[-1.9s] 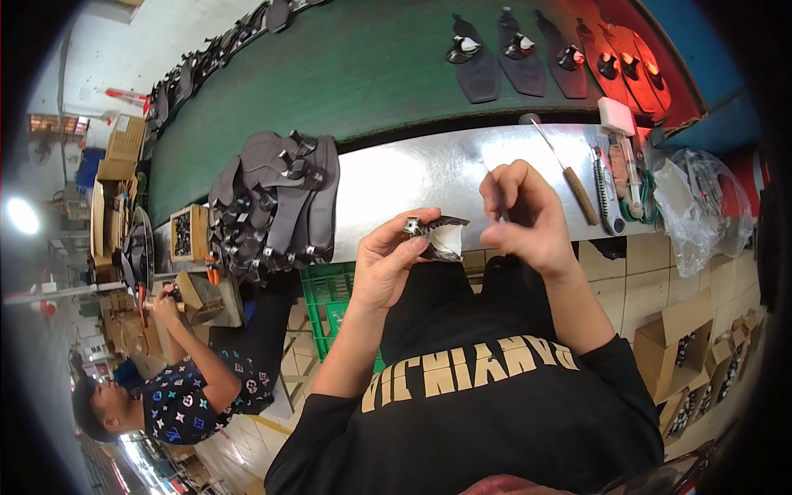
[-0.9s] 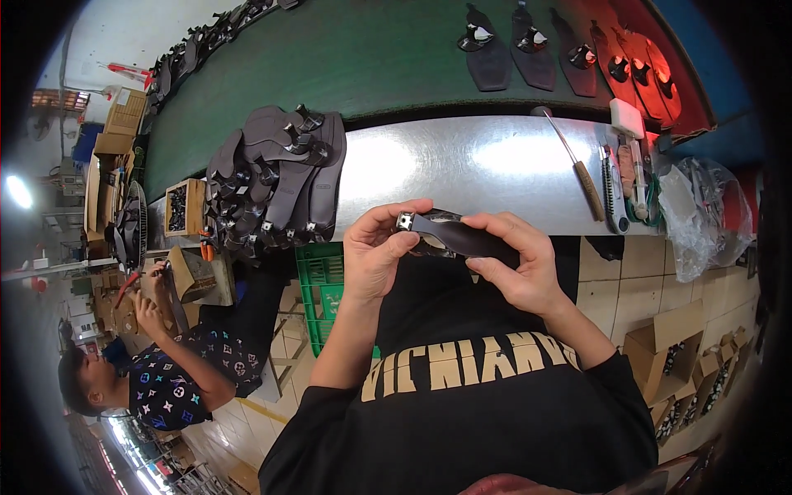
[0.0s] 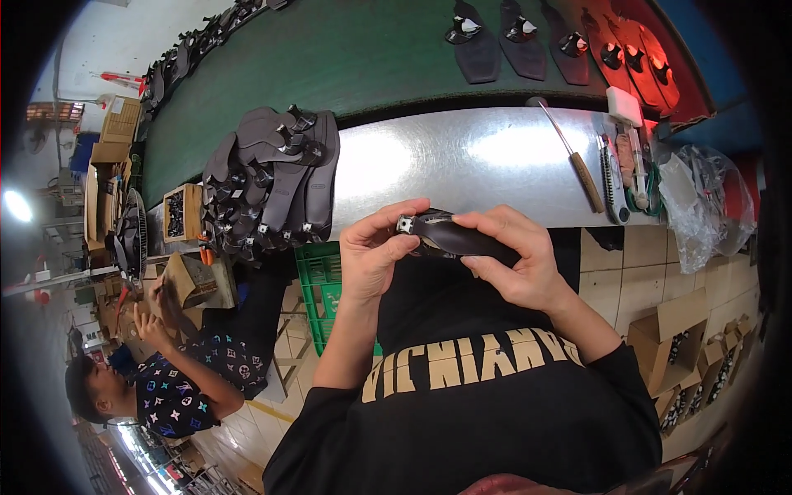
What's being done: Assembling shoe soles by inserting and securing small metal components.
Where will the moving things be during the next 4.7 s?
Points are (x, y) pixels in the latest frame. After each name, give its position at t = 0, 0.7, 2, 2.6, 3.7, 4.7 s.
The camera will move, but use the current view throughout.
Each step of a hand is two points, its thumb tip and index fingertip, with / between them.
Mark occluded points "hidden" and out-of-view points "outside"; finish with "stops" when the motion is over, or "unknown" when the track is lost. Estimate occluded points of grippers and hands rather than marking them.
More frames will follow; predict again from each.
black shoe sole: (473, 240) (503, 248) (498, 240) (488, 246) (502, 249) (437, 166)
black heel with metal tip: (416, 230) (428, 245) (431, 223) (430, 225) (431, 256) (391, 234)
wooden-handled metal tool: (577, 162) (577, 162) (577, 162) (577, 162) (577, 162) (554, 181)
left hand: (412, 241)/(410, 206) (410, 263)/(423, 230) (424, 243)/(431, 198) (423, 237)/(433, 203) (434, 240)/(444, 233) (381, 212)/(394, 204)
right hand: (474, 260)/(462, 221) (469, 263)/(456, 228) (466, 245)/(459, 237) (457, 268)/(457, 248) (465, 250)/(476, 242) (552, 173)/(552, 159)

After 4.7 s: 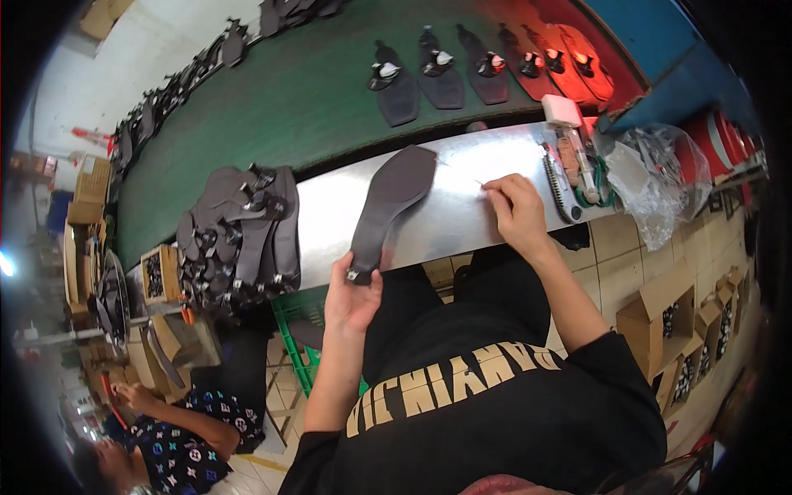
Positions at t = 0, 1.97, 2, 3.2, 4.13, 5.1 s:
black shoe sole: (391, 204) (228, 166) (209, 174) hidden hidden hidden
black heel with metal tip: (358, 273) (262, 253) (239, 251) hidden hidden hidden
wooden-handled metal tool: (501, 198) (397, 290) (414, 277) (419, 234) (424, 246) (414, 218)
black sole with attached heel: (306, 334) (306, 334) (306, 334) (229, 376) (398, 306) (411, 295)
left hand: (345, 254)/(357, 245) (223, 246)/(244, 230) (201, 254)/(220, 233) (237, 401)/(225, 381) (366, 232)/(390, 213) (349, 224)/(375, 202)
right hand: (499, 190)/(497, 178) (403, 304)/(404, 305) (408, 288)/(409, 290) (420, 244)/(415, 248) (426, 249)/(401, 218) (389, 225)/(381, 220)

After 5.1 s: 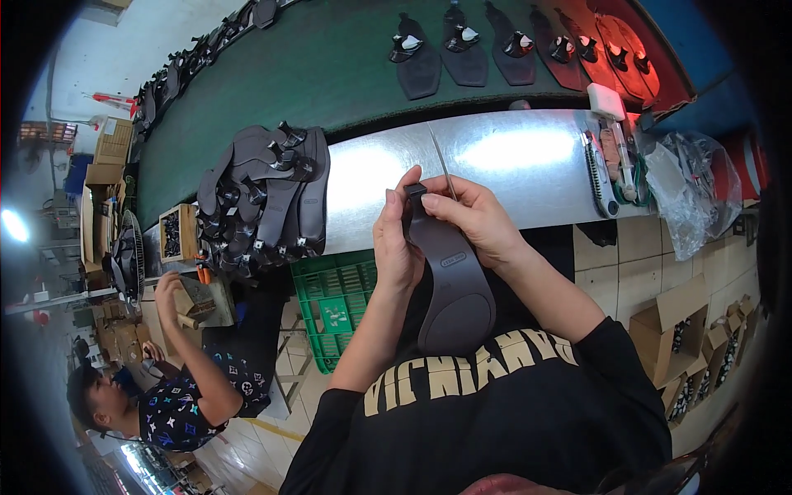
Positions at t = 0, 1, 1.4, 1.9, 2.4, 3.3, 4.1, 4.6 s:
wooden-handled metal tool: (453, 192) (551, 150) (553, 150) (567, 156) (569, 166) stops
black sole with attached heel: (450, 272) (231, 183) hidden hidden hidden hidden hidden hidden
black shoe sole: (418, 66) (418, 66) (418, 66) (416, 67) (456, 114) (463, 235) (467, 238) (494, 244)
black heel with metal tip: (405, 48) (405, 48) (405, 48) (402, 53) (427, 91) (399, 228) (408, 229) (421, 237)
left hand: (385, 191)/(414, 171) (207, 225)/(191, 220) (223, 175)/(201, 167) (408, 61)/(393, 53) (425, 122)/(411, 104) (397, 234)/(394, 201) (406, 236)/(404, 205) (411, 256)/(411, 224)
right hand: (428, 196)/(419, 190) (556, 157)/(550, 138) (552, 158)/(553, 134) (553, 185)/(557, 150) (527, 149)/(508, 127) (471, 255)/(458, 218) (475, 257)/(460, 220) (474, 259)/(457, 224)

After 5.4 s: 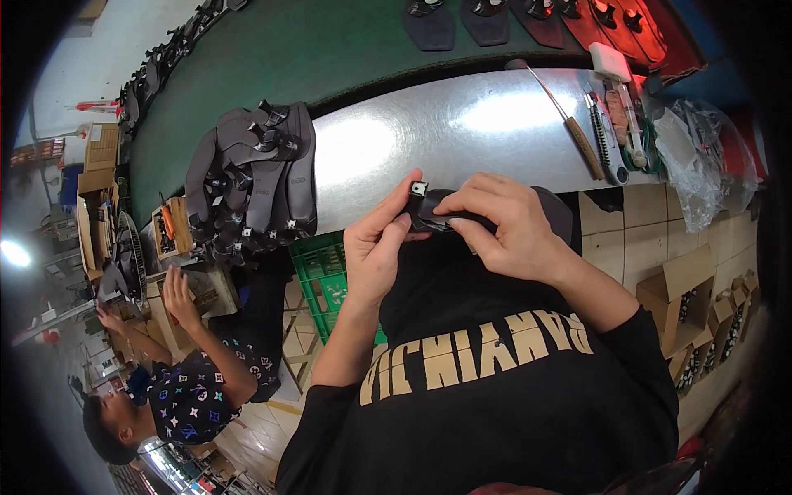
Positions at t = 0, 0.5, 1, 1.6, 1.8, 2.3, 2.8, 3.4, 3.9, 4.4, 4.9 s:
wooden-handled metal tool: (572, 127) (572, 127) (572, 127) (572, 127) (572, 127) (564, 118) (556, 108) (549, 113) stops
black shoe sole: (495, 214) (486, 222) (476, 214) (500, 216) (501, 217) (465, 144) (435, 145) (436, 145) (433, 144) (430, 143) (426, 139)
black heel with metal tip: (416, 204) (419, 209) (415, 204) (423, 231) (422, 231) (389, 196) (396, 217) stops
left hand: (404, 218)/(412, 180) (414, 222)/(417, 184) (406, 209)/(408, 169) (429, 217)/(438, 201) (429, 213)/(435, 204) (390, 213)/(381, 206) (406, 238)/(412, 223) (409, 234)/(413, 224) (408, 237)/(413, 224) stops
right hand: (463, 223)/(450, 210) (461, 252)/(452, 229) (456, 239)/(456, 222) (461, 223)/(474, 218) (460, 223)/(469, 215) (525, 155)/(527, 121) (556, 120)/(556, 95) (553, 118)/(550, 104) stops

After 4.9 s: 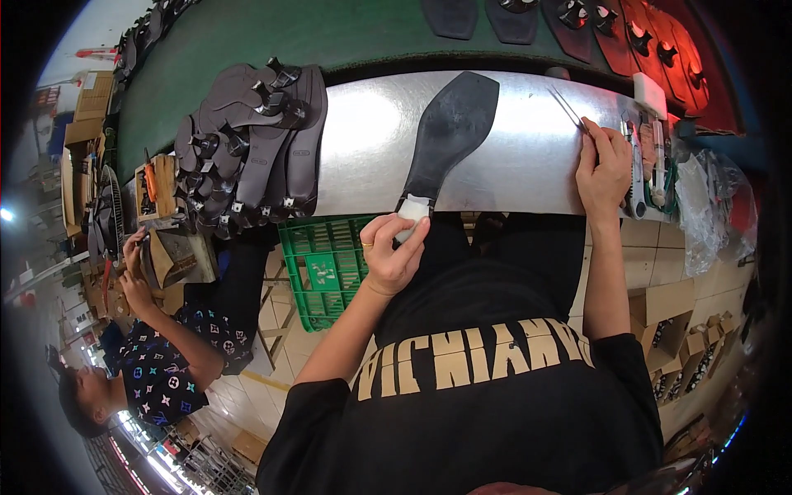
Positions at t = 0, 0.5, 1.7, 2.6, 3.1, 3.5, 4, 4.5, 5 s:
wooden-handled metal tool: (584, 129) hidden (510, 219) (453, 254) (462, 233) (450, 233) (464, 233) (609, 140) (602, 144)
black shoe sole: (450, 130) (448, 130) (436, 134) (490, 154) (494, 169) (405, 100) (212, 100) hidden hidden
black heel with metal tip: (411, 213) (412, 215) (381, 232) (414, 231) (395, 237) (401, 224) (240, 210) hidden hidden
black shoe sole: (450, 15) (450, 15) (450, 15) (450, 15) (450, 15) (450, 15) (450, 15) (450, 15) (435, 9)
left hand: (415, 237)/(427, 224) (416, 238)/(429, 223) (371, 209)/(380, 191) (365, 187)/(421, 195) (320, 204)/(408, 206) (347, 165)/(398, 173) (185, 201)/(215, 171) (213, 112)/(203, 95) outside

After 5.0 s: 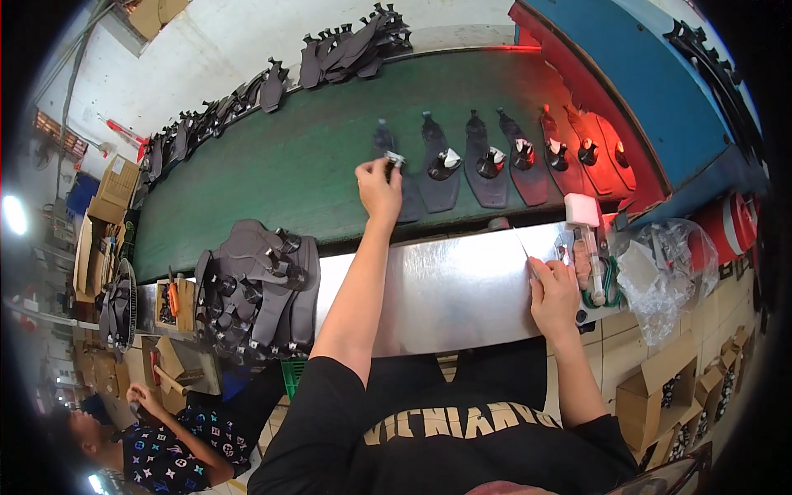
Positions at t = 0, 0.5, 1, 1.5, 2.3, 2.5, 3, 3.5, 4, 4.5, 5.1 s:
black shoe sole: (398, 183) (472, 309) (430, 363) (433, 363) (459, 370) (463, 371) (458, 367) (459, 367) (451, 366) (465, 366) (467, 378)
black heel with metal tip: (390, 165) (416, 337) (380, 362) (384, 363) (397, 371) (402, 372) (408, 365) (402, 361) (403, 360) (407, 372) (409, 381)
left hand: (393, 170)/(381, 162) (404, 337)/(410, 319) (380, 361)/(378, 333) (385, 364)/(384, 337) (390, 377)/(393, 353) (393, 380)/(397, 356) (399, 370)/(407, 344) (400, 367)/(403, 342) (402, 361)/(405, 343) (398, 347)/(414, 342) (415, 362)/(422, 360)
right hand: (537, 283)/(535, 261) (467, 323)/(473, 299) (430, 385)/(427, 348) (433, 383)/(426, 355) (434, 385)/(423, 360) (436, 384)/(424, 361) (435, 377)/(426, 353) (433, 388)/(425, 375) (427, 387)/(429, 375) (437, 371)/(447, 365) (437, 373)/(443, 365)

